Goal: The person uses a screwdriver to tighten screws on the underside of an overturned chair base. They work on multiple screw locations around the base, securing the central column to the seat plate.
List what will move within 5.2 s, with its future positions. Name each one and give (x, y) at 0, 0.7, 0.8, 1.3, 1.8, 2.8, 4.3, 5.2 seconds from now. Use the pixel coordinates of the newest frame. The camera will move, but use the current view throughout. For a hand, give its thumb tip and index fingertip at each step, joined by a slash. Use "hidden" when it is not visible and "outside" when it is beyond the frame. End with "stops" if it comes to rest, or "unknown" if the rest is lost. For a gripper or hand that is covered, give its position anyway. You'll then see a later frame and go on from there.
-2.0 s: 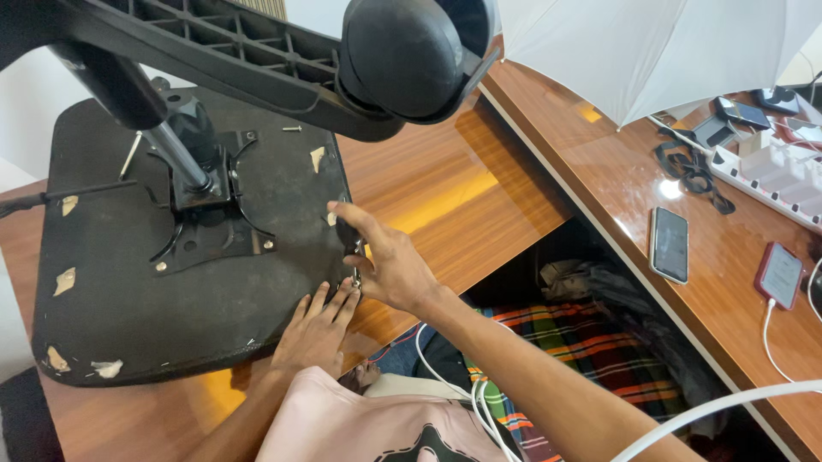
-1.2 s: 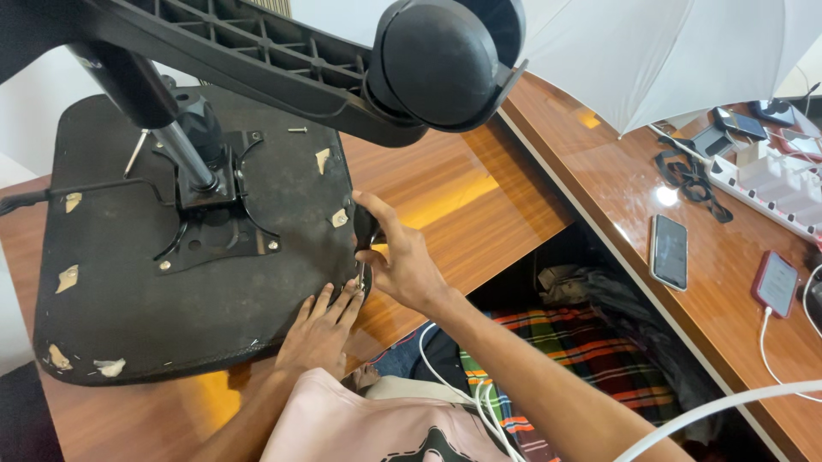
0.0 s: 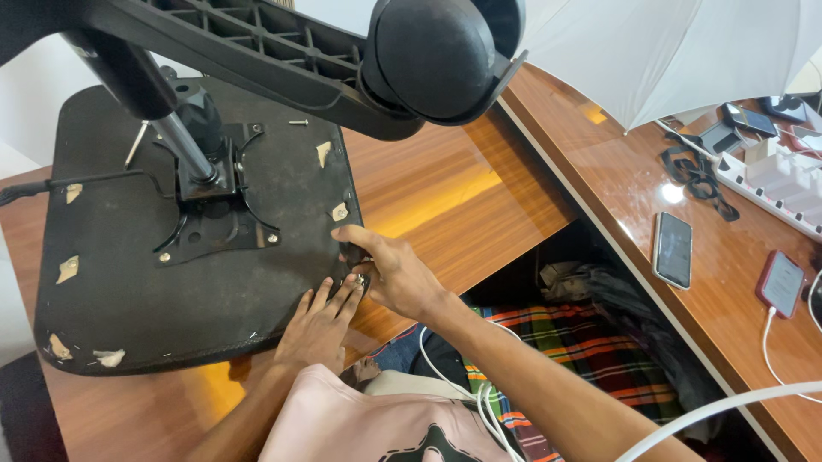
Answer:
black office chair: (203, 209) (203, 209) (203, 209) (203, 209) (203, 209) (219, 209) (220, 211) (230, 203)
black-handled screwdriver: (353, 257) (358, 239) (357, 237) (365, 229) (392, 216) (388, 219) (324, 302) (418, 217)
left hand: (336, 346)/(355, 281) (340, 349)/(356, 283) (342, 349)/(356, 282) (339, 348)/(357, 283) (340, 349)/(359, 283) (267, 342)/(243, 347) (103, 336)/(115, 332) (167, 357)/(168, 344)
right hand: (364, 267)/(344, 230) (361, 254)/(347, 200) (364, 261)/(350, 202) (359, 247)/(360, 185) (377, 224)/(419, 161) (341, 198)/(364, 211) (292, 316)/(301, 320) (387, 221)/(417, 206)

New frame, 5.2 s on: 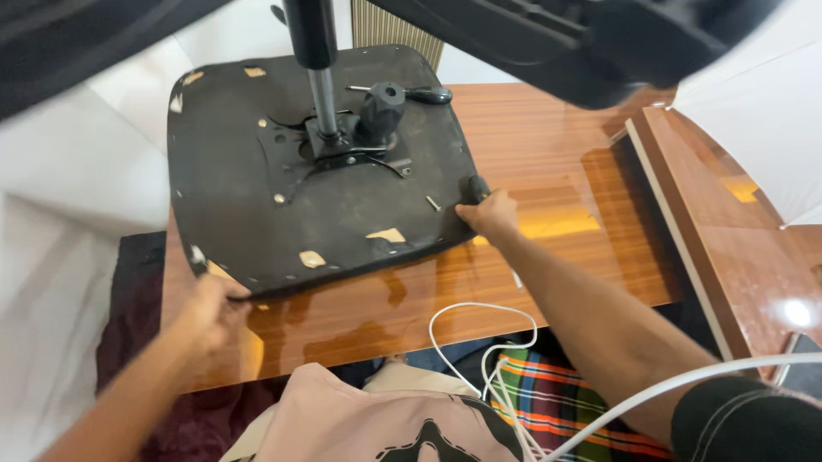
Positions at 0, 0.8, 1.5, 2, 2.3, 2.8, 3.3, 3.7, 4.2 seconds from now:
black office chair: (321, 164) (310, 169) (292, 170) stops
black-handled screwdriver: (488, 212) (437, 191) (308, 235) (310, 236) (310, 237) (296, 241) (282, 223) (276, 223) (267, 219)
left hand: (244, 288)/(246, 277) (283, 343)/(294, 269) (265, 349)/(282, 276) (252, 338)/(285, 276) (245, 332)/(287, 277) (236, 329)/(285, 274) (246, 339)/(287, 270) (247, 339)/(283, 267) (259, 339)/(284, 269)
right hand: (457, 209)/(488, 201) (415, 201)/(431, 191) (285, 222)/(326, 211) (291, 216)/(334, 221) (296, 214)/(337, 223) (284, 216)/(324, 230) (259, 212)/(291, 216) (257, 240)/(270, 219) (246, 233)/(262, 202)

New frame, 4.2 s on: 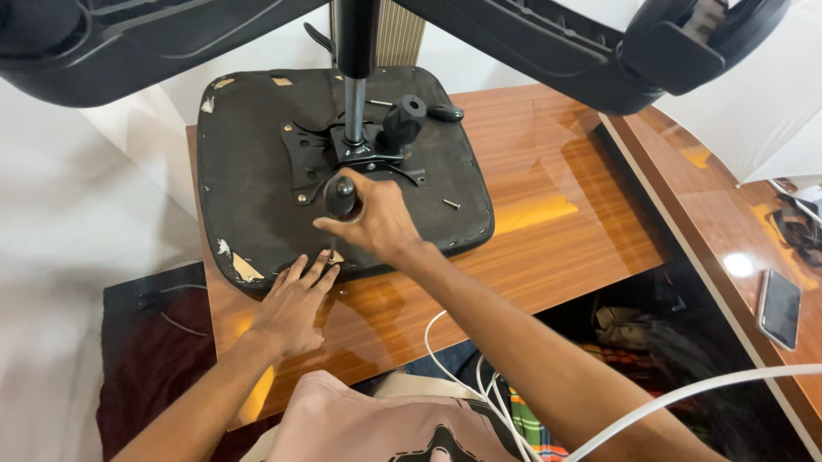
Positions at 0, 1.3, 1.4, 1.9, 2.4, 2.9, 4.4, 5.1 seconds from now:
left hand: (312, 332)/(333, 264) (336, 244)/(320, 244) (336, 243)/(324, 237) (313, 296)/(325, 250) (309, 298)/(323, 255) (311, 303)/(322, 262) (310, 305)/(327, 258) (307, 305)/(328, 256)
right hand: (320, 223)/(335, 193) (335, 215)/(318, 203) (326, 220)/(318, 197) (347, 223)/(343, 203) (341, 227)/(344, 203) (317, 216)/(327, 204) (294, 223)/(311, 196) (320, 226)/(320, 194)

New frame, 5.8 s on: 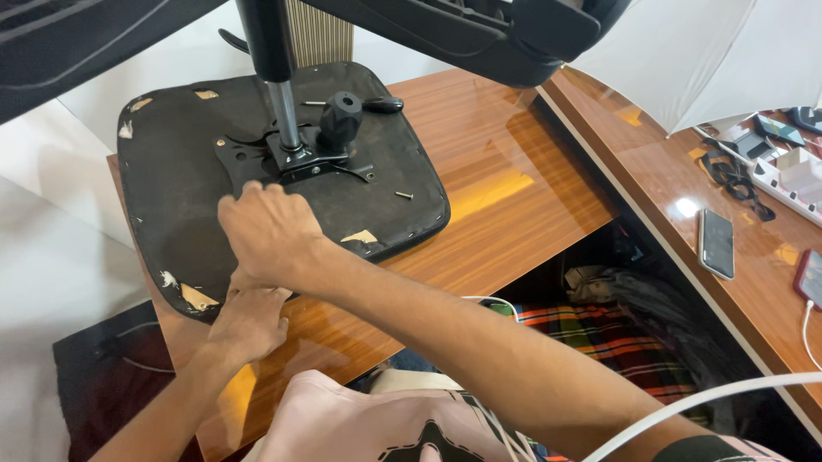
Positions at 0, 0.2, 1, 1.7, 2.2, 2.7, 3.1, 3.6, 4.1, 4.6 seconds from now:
left hand: (281, 321)/(286, 289) (279, 320)/(287, 283) (278, 316)/(286, 285) (276, 315)/(269, 318) (278, 314)/(267, 319) (278, 313)/(278, 296) (284, 314)/(277, 295) (284, 319)/(271, 325) (285, 319)/(276, 307) (286, 319)/(286, 277)
right hand: (243, 273)/(248, 226) (252, 244)/(258, 219) (254, 266)/(248, 226) (236, 265)/(256, 235) (244, 273)/(246, 230) (260, 269)/(252, 220) (223, 256)/(237, 219) (248, 263)/(250, 228) (264, 258)/(252, 223) (276, 233)/(286, 222)

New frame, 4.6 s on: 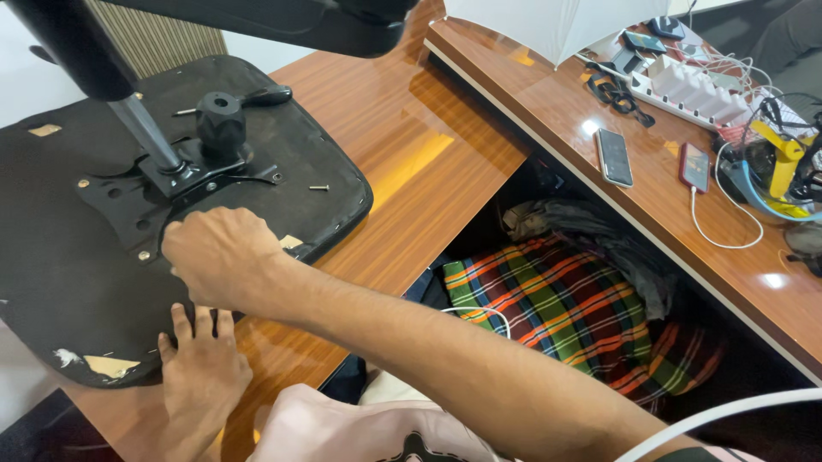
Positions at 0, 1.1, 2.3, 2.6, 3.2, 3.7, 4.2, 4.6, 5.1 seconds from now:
left hand: (233, 352)/(219, 309) (237, 358)/(223, 311) (228, 348)/(215, 321) (231, 348)/(222, 361) (223, 347)/(213, 313) (224, 346)/(217, 353) (222, 351)/(214, 365) (217, 354)/(211, 324) (223, 359)/(212, 324)
right hand: (182, 270)/(191, 254) (176, 300)/(140, 259) (178, 298)/(161, 257) (166, 327)/(136, 267) (158, 291)/(162, 253) (164, 332)/(138, 277) (169, 331)/(144, 285) (167, 296)/(150, 265) (154, 292)/(144, 274)

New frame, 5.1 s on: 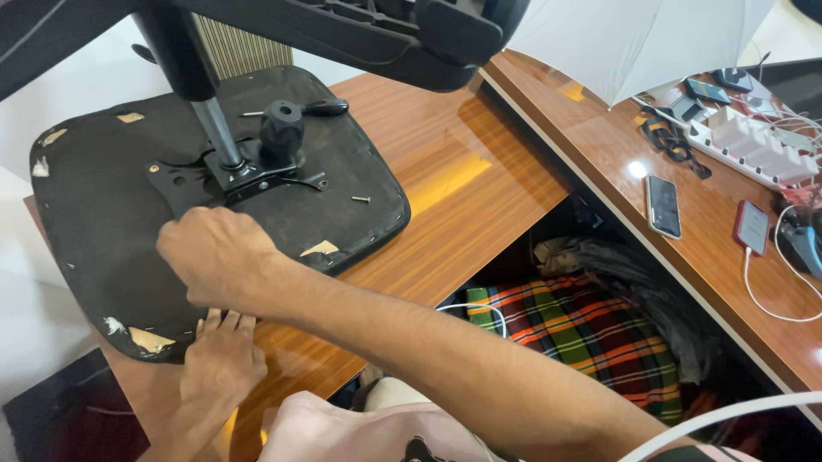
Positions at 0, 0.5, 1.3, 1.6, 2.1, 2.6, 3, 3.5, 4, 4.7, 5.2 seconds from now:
left hand: (249, 346)/(244, 312) (250, 348)/(244, 331) (248, 350)/(246, 315) (249, 351)/(243, 331) (246, 356)/(246, 306) (248, 356)/(247, 321) (248, 357)/(245, 306) (245, 358)/(242, 304) (246, 359)/(242, 314) (246, 357)/(242, 300) (248, 358)/(244, 299)
right hand: (203, 274)/(198, 257) (186, 286)/(191, 271) (190, 283)/(172, 259) (182, 290)/(184, 251) (211, 279)/(203, 262) (201, 294)/(188, 270) (205, 272)/(212, 247) (198, 282)/(202, 245) (180, 295)/(202, 265) (232, 266)/(224, 246) (208, 266)/(218, 263)

